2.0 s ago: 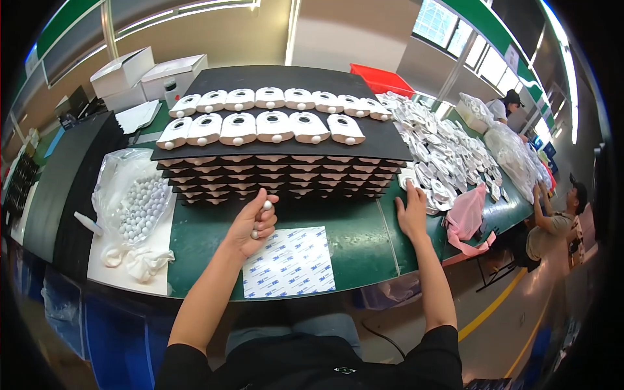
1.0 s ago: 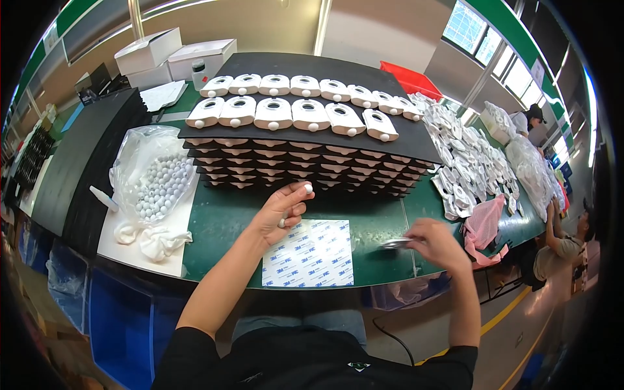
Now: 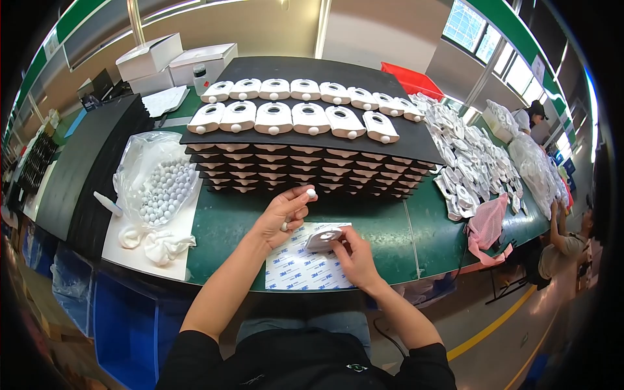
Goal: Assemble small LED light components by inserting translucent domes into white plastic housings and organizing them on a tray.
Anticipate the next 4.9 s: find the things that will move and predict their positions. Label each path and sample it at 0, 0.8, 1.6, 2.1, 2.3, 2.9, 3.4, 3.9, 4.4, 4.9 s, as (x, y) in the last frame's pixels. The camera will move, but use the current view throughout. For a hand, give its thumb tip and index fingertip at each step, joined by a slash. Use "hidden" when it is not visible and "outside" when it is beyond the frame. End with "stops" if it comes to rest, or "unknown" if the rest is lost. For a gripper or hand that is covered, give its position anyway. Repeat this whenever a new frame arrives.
white plastic housing: (325, 239) (364, 218) (356, 227) (425, 127) (418, 130) (403, 134) stops
white plastic housing: hidden hidden hidden hidden hidden hidden (417, 210) (403, 235) (322, 236) (324, 236)
small translucent dome: (311, 193) (329, 216) (329, 234) (402, 169) (424, 147) (412, 147) stops
small translucent dome: hidden hidden hidden hidden hidden (302, 210) (304, 205) (310, 201) stops
left hand: (307, 195)/(312, 190) (326, 223)/(332, 210) (328, 242)/(326, 224) (306, 200)/(309, 194) (304, 207)/(309, 195) (306, 205)/(311, 196) (303, 195)/(311, 205) (310, 200)/(316, 196) stops
right hand: (334, 244)/(335, 237) (363, 223)/(357, 215) (351, 230)/(348, 229) (428, 138)/(431, 124) (427, 125)/(425, 122) (429, 182)/(426, 172) (425, 220)/(427, 220) (415, 239)/(415, 232) (334, 240)/(332, 234) (336, 238)/(335, 234)

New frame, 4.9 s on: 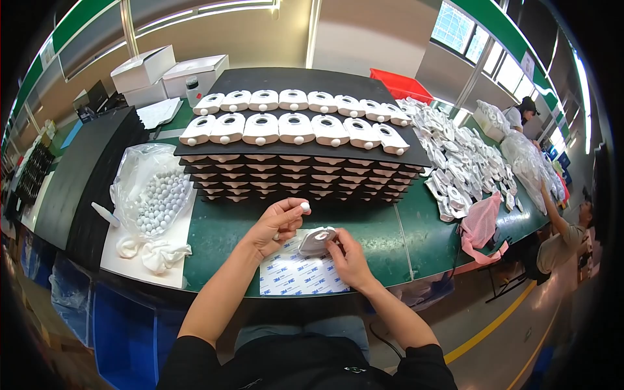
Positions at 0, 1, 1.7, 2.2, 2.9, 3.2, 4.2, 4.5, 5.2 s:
white plastic housing: (317, 242) (340, 253) (350, 219) (346, 222) (338, 217) (339, 216) (409, 139) (412, 145) hidden
small translucent dome: (305, 206) (315, 220) (320, 222) (319, 226) (324, 236) (350, 214) (416, 155) (419, 159) hidden
left hand: (301, 209)/(305, 205) (312, 224)/(317, 216) (319, 230)/(322, 220) (321, 233)/(323, 223) (325, 241)/(319, 213) (292, 207)/(298, 190) (158, 190)/(156, 193) (157, 139)/(160, 131) (256, 148)/(253, 104)
right hand: (328, 243)/(327, 240) (346, 251)/(349, 245) (350, 226)/(347, 218) (347, 226)/(344, 219) (341, 230)/(336, 221) (348, 222)/(337, 223) (416, 140)/(415, 136) (420, 126)/(424, 109) unknown

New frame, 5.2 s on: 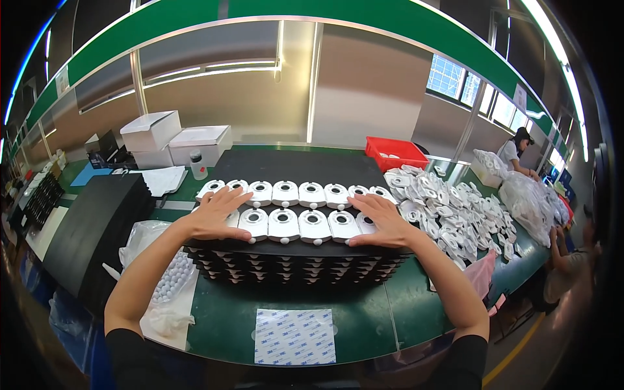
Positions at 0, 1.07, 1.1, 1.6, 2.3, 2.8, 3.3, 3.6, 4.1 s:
rows of assembled white housings: (296, 209) (299, 171) stops
left hand: (251, 241)/(249, 194) (262, 178)/(263, 157) (263, 171)/(264, 154) (271, 164)/(275, 160) (228, 160)/(225, 153) (228, 159)/(224, 142) (432, 379)/(460, 388) outside outside

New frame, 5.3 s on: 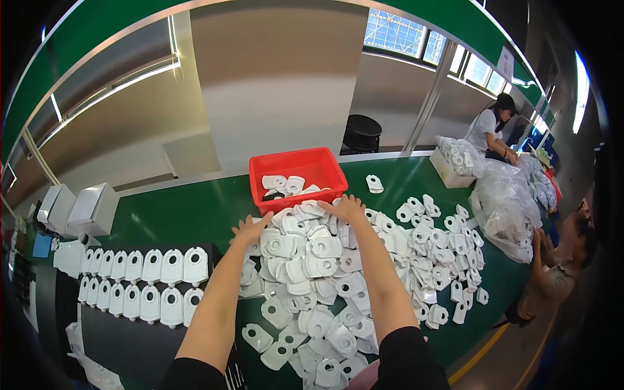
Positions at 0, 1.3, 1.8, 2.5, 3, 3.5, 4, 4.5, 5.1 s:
heap of white housings: (307, 258) (323, 297) (319, 291) (361, 299) (363, 312) stops
handful of white housings: (434, 239) (434, 239) (434, 239) (434, 239) (434, 239) (411, 253) (313, 265) hidden hidden
handful of white housings: hidden hidden hidden hidden hidden (448, 294) (448, 294) (448, 294) (431, 284)
left hand: (271, 216)/(249, 217) (300, 241)/(294, 222) (317, 242)/(311, 223) (316, 329)/(311, 309) (413, 234)/(405, 212) (423, 249)/(417, 244) (331, 282)/(327, 272) (384, 330)/(385, 311) (418, 315)/(425, 304)
right hand: (319, 208)/(346, 197) (363, 203)/(368, 190) (364, 200)/(373, 197) (401, 256)/(402, 245) (465, 239)/(480, 237) (426, 243)/(425, 241) (347, 271)/(347, 258) (471, 276)/(487, 274) (441, 281)/(440, 280)

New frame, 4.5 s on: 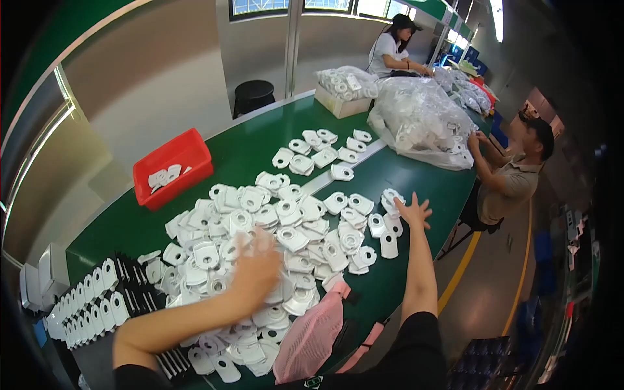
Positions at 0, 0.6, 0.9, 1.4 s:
handful of white housings: (371, 226) (347, 221) (304, 219) hidden
left hand: (284, 287)/(277, 267) (340, 258)/(343, 245) (303, 261)/(306, 255) (221, 343)/(216, 325)
right hand: (394, 200)/(415, 192) (356, 215)/(357, 214) (312, 219)/(310, 215) (324, 250)/(331, 225)

